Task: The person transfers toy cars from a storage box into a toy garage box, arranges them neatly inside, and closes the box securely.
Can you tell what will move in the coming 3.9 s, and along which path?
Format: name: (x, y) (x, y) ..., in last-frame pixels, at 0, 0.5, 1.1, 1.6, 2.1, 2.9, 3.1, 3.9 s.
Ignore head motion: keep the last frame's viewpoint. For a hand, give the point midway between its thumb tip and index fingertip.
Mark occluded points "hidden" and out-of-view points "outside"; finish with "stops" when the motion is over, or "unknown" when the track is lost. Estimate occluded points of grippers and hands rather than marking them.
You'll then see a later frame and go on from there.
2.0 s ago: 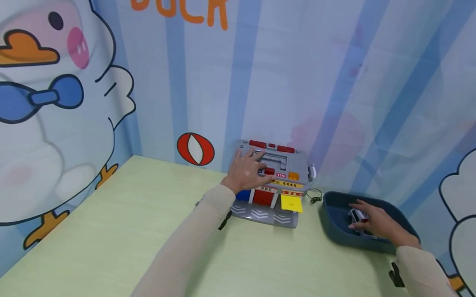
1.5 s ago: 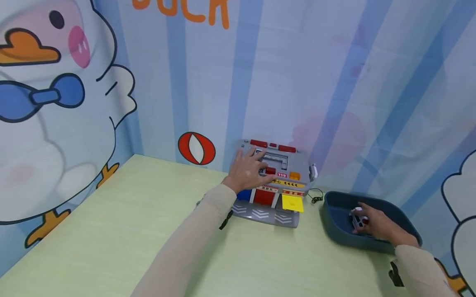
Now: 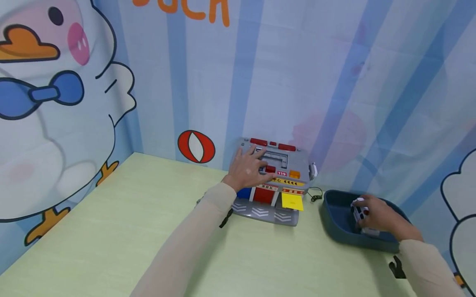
white toy ambulance: (362, 215) (363, 211) (351, 210) (339, 215) (327, 221) (312, 231) (307, 231) (294, 229)
right hand: (345, 209) (344, 204) (332, 204) (320, 209) (310, 216) (296, 223) (292, 223) (280, 218)

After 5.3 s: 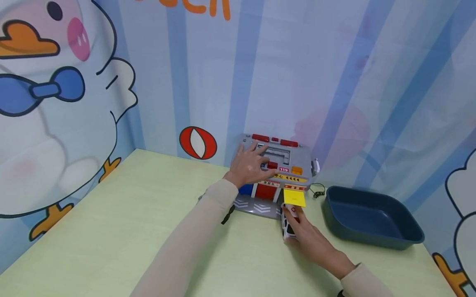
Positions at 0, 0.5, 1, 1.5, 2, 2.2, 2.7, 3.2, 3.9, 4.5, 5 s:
white toy ambulance: (289, 224) (287, 221) (288, 219) (288, 216) (288, 215) (288, 213) (287, 210) (287, 208) hidden hidden hidden
right hand: (279, 217) (281, 216) (283, 219) (282, 219) (280, 219) (281, 218) (280, 218) (278, 221) (278, 214) (279, 209) (280, 207)

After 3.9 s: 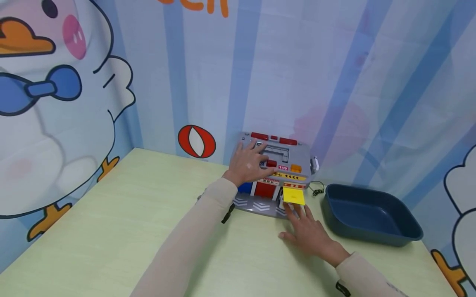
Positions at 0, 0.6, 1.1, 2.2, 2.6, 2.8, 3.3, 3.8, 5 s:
right hand: (277, 212) (278, 207) (279, 205) (294, 200) (283, 208) (280, 211) (275, 215) (273, 214) unknown

